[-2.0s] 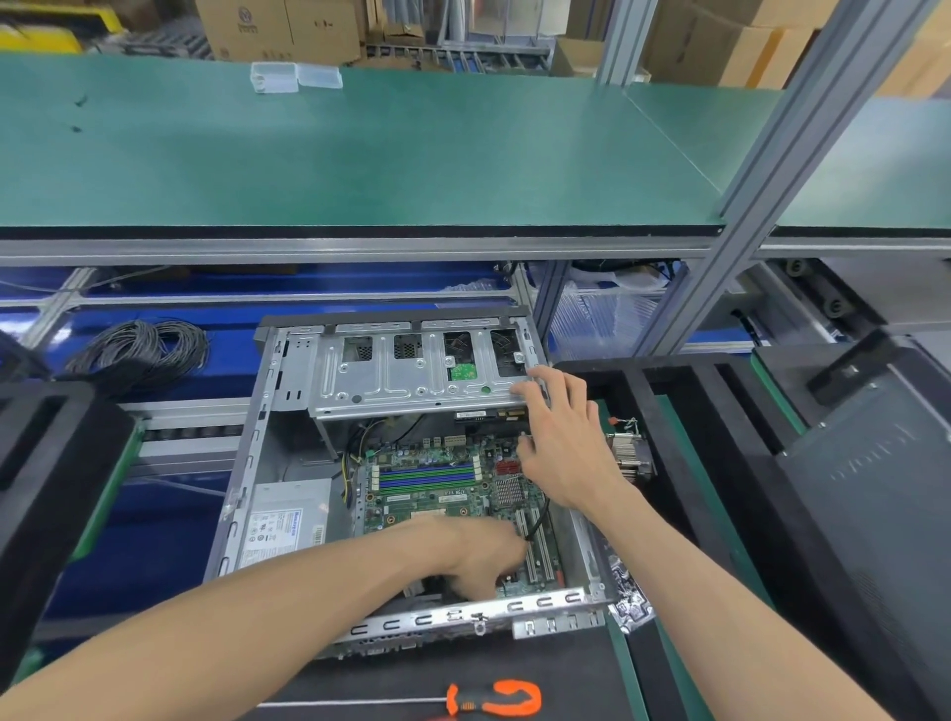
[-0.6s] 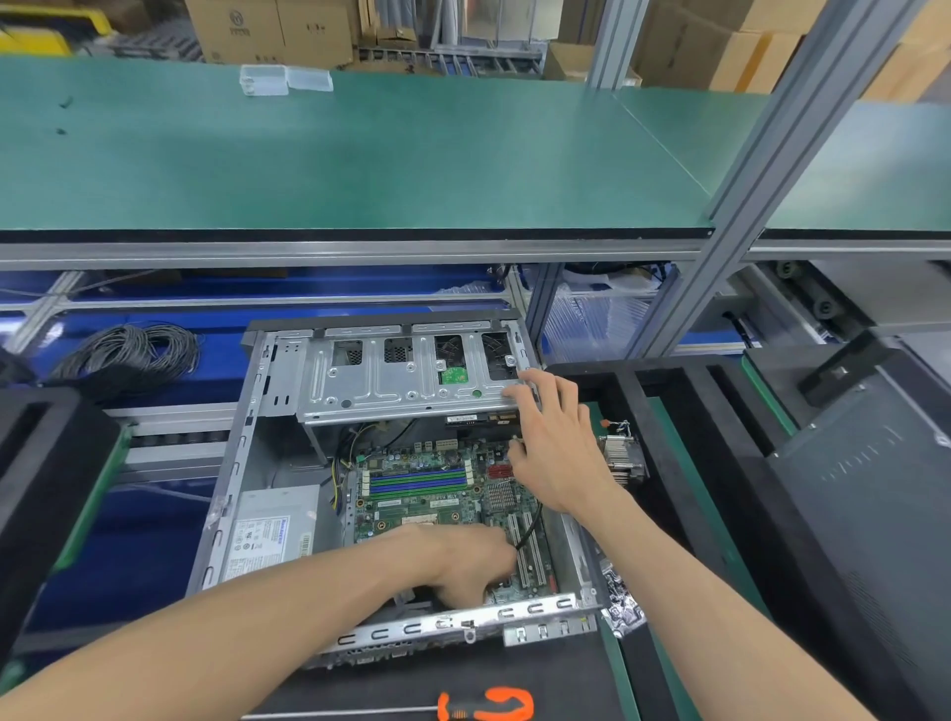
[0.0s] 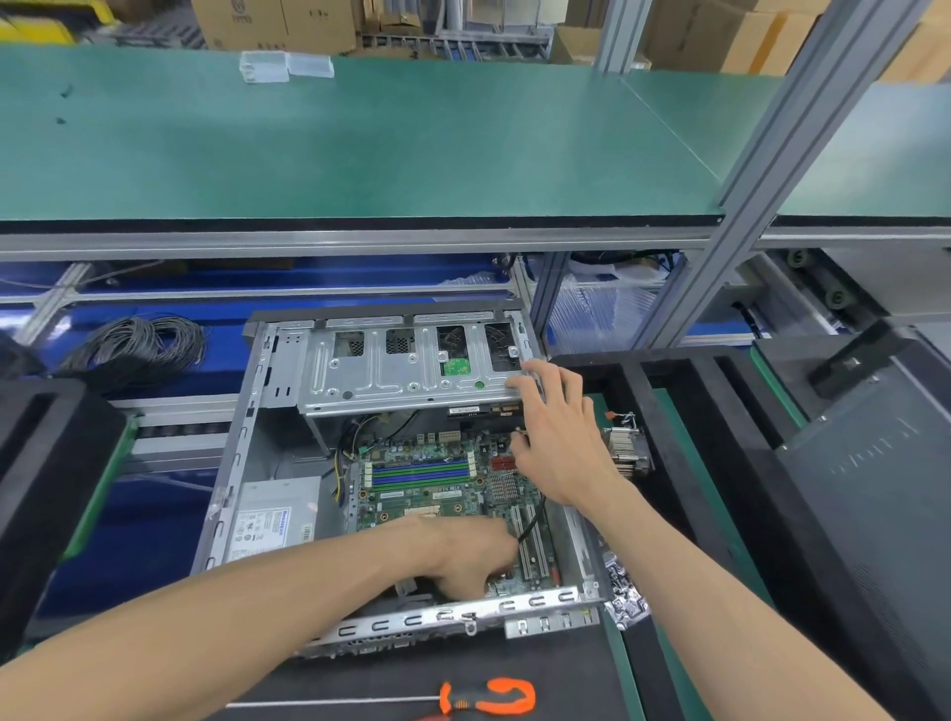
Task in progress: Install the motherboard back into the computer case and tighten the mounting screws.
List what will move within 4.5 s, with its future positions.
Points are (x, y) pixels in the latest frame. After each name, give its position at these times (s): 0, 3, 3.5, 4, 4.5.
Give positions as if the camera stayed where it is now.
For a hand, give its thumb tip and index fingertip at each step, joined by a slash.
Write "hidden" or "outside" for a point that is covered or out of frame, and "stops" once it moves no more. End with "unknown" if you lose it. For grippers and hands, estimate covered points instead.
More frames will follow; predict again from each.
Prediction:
black cable with orange connector: (533, 520) hidden hidden (542, 509) (514, 535)

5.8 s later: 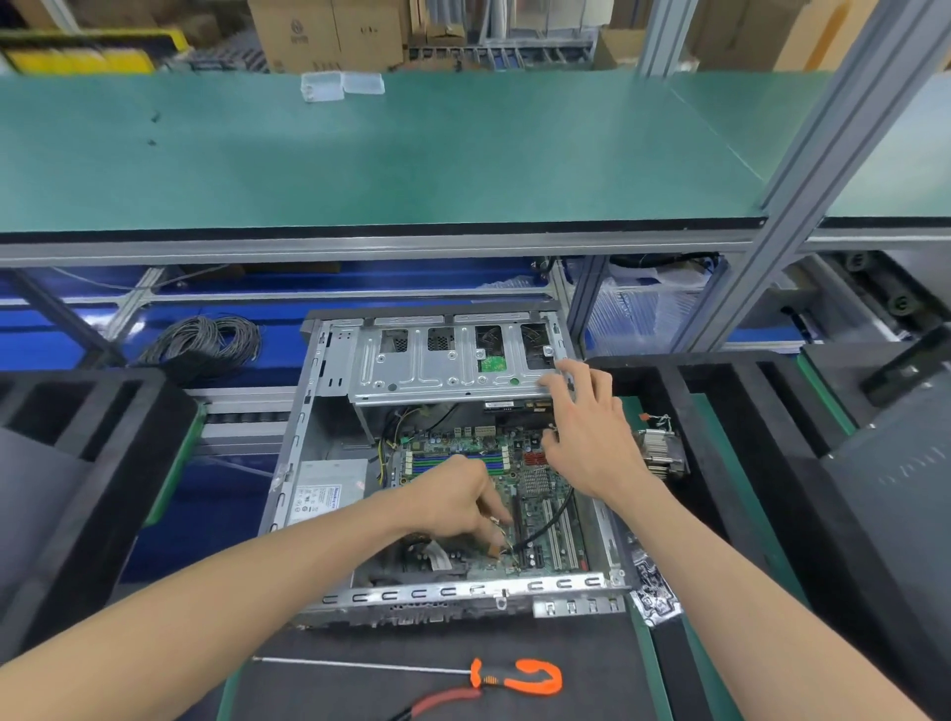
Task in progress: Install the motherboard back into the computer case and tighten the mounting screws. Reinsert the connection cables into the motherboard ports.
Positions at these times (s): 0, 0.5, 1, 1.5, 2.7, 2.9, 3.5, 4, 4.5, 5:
orange-handled screwdriver: (474, 672) (474, 672) (474, 672) (474, 672) (491, 657) (491, 591) (496, 342) (447, 283) (418, 235) (382, 281)
left hand: (505, 539)/(509, 517) (494, 524)/(496, 495) (445, 527)/(454, 520) (418, 674)/(413, 668) (390, 655)/(386, 666) (383, 587)/(389, 590) (445, 395)/(456, 394) (376, 429)/(381, 447) stops
right hand: (549, 430)/(545, 389) (538, 449)/(516, 406) (455, 546)/(434, 505) (470, 698)/(456, 681) (502, 674)/(477, 641) (498, 608)/(473, 579) (490, 351)/(499, 340) (433, 294)/(426, 328) (397, 242)/(398, 284) (368, 290)/(369, 314)

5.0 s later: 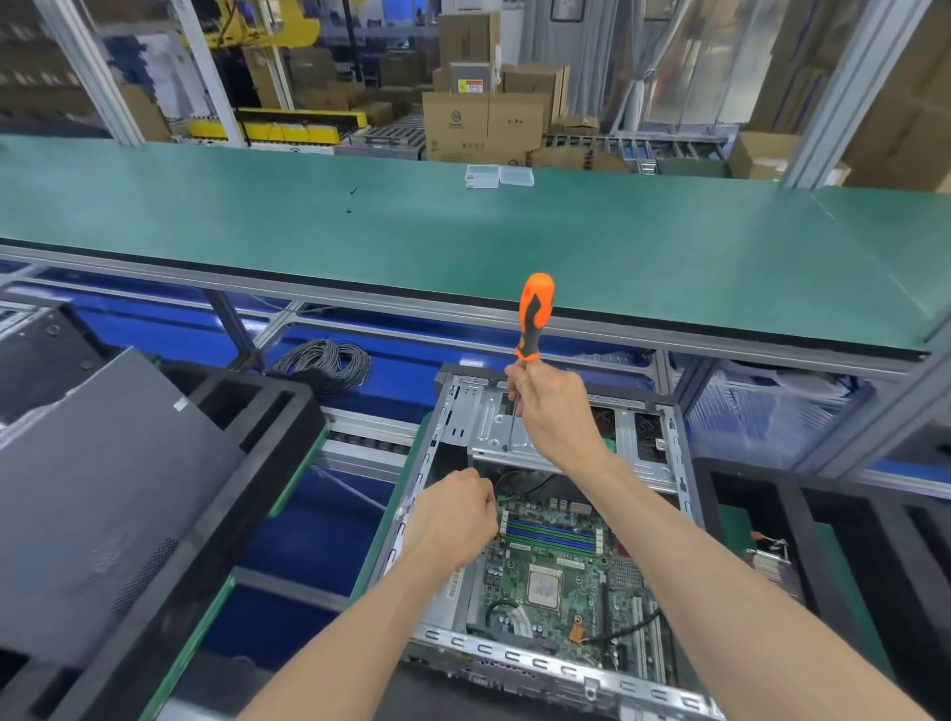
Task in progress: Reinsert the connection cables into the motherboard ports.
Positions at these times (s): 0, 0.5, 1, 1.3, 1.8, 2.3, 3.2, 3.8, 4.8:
orange-handled screwdriver: (528, 358) (513, 390) (514, 396) (510, 395) (513, 393) (514, 393) (514, 393) (504, 398) (504, 398)
left hand: (488, 488)/(489, 500) (481, 491)/(477, 502) (479, 493)/(476, 502) (480, 492)/(477, 502) (480, 493)/(476, 505) (481, 492)/(477, 504) (482, 493)/(478, 508) (485, 495)/(481, 510) (539, 607)/(553, 563)
right hand: (516, 365)/(511, 384) (501, 392)/(506, 416) (503, 399)/(507, 420) (501, 398)/(507, 420) (502, 396)/(508, 417) (503, 395)/(509, 417) (507, 407)/(512, 428) (538, 448)/(538, 448) (555, 615)/(573, 586)

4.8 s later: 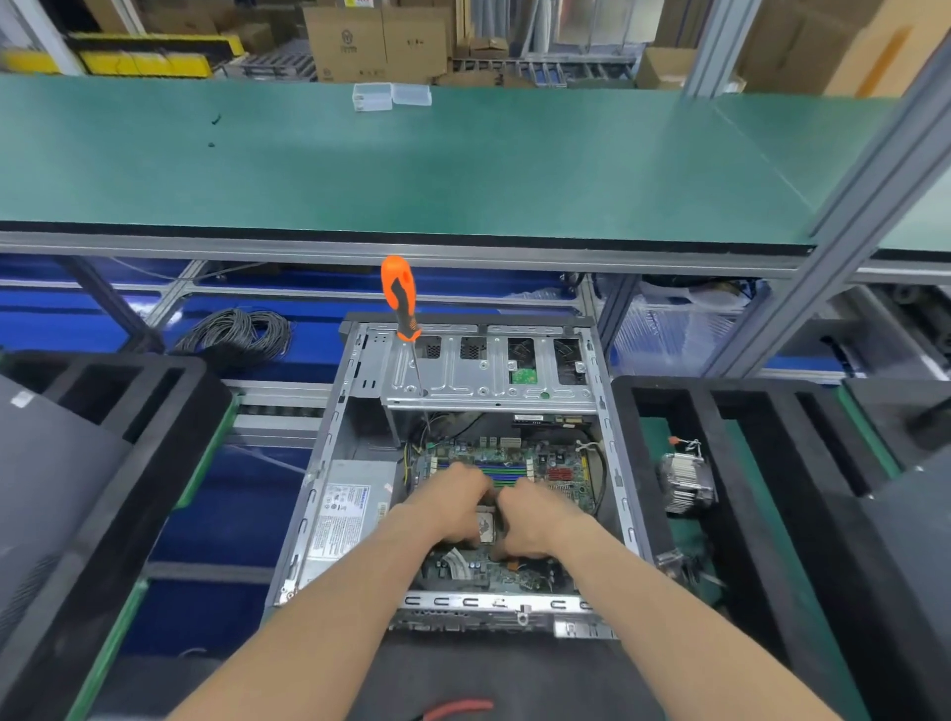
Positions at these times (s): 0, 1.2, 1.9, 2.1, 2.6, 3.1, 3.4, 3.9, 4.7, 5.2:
square CPU chip: (484, 526) (484, 526) hidden hidden hidden (488, 473) (512, 439) (595, 412) (639, 478) (633, 492)
left hand: (475, 545)/(487, 500) (478, 546)/(479, 495) (473, 499)/(466, 485) (470, 497)/(464, 478) (479, 504)/(471, 487) (488, 463)/(472, 472) (520, 436)/(488, 430) (543, 433)/(541, 424) (517, 477)/(529, 476) (503, 475)/(514, 474)
right hand: (491, 550)/(507, 519) (494, 473)/(515, 473) (520, 490)/(521, 488) (517, 490)/(518, 487) (517, 490)/(514, 488) (494, 494)/(478, 442) (497, 455)/(497, 417) (570, 431)/(580, 389) (638, 501)/(642, 461) (639, 510)/(632, 472)

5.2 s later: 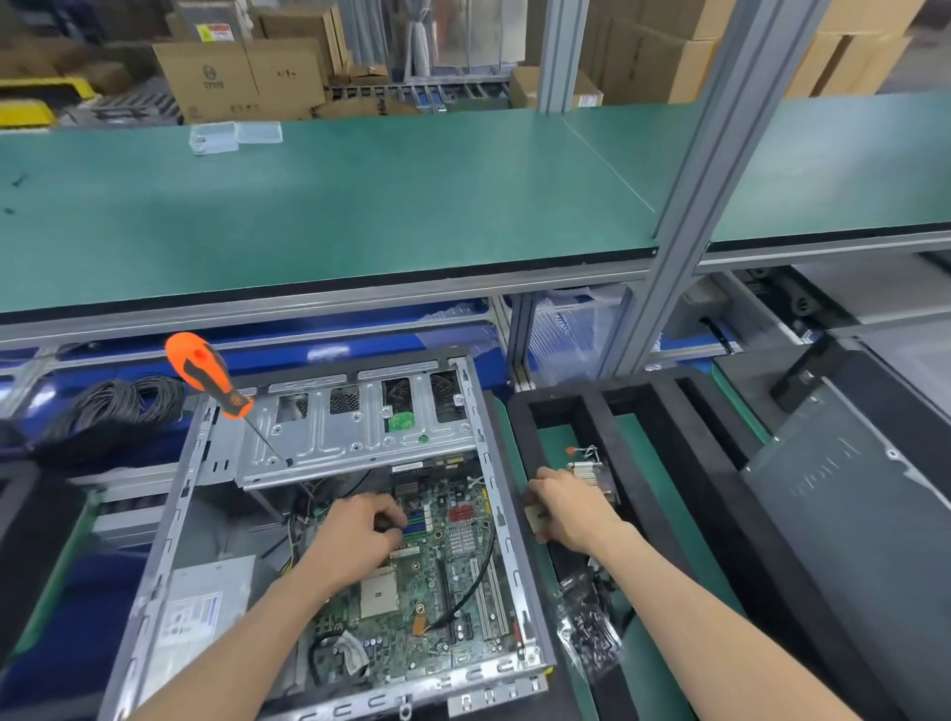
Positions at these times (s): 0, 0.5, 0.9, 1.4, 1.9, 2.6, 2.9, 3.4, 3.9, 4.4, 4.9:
green RAM stick: (412, 519) (412, 519) (412, 519) (412, 519) (412, 519) (412, 519) (412, 519) (389, 521) (381, 507) (415, 518) (534, 445)
left hand: (395, 533)/(406, 530) (403, 564)/(402, 571) (395, 607)/(398, 595) (382, 570)/(376, 559) (322, 527)/(315, 529) (315, 529)/(306, 509) (315, 523)/(301, 509) (341, 521)/(339, 521) (339, 509)/(355, 494) (388, 484)/(394, 473) (442, 498)/(454, 495)
right hand: (543, 535)/(533, 495) (504, 450)/(508, 453) (408, 488)/(420, 494) (401, 530)/(408, 526) (422, 495)/(435, 515) (434, 491)/(445, 502) (410, 497)/(411, 494) (402, 504)/(392, 501) (412, 517)/(398, 513) (398, 522)/(418, 541) (532, 447)/(540, 474)

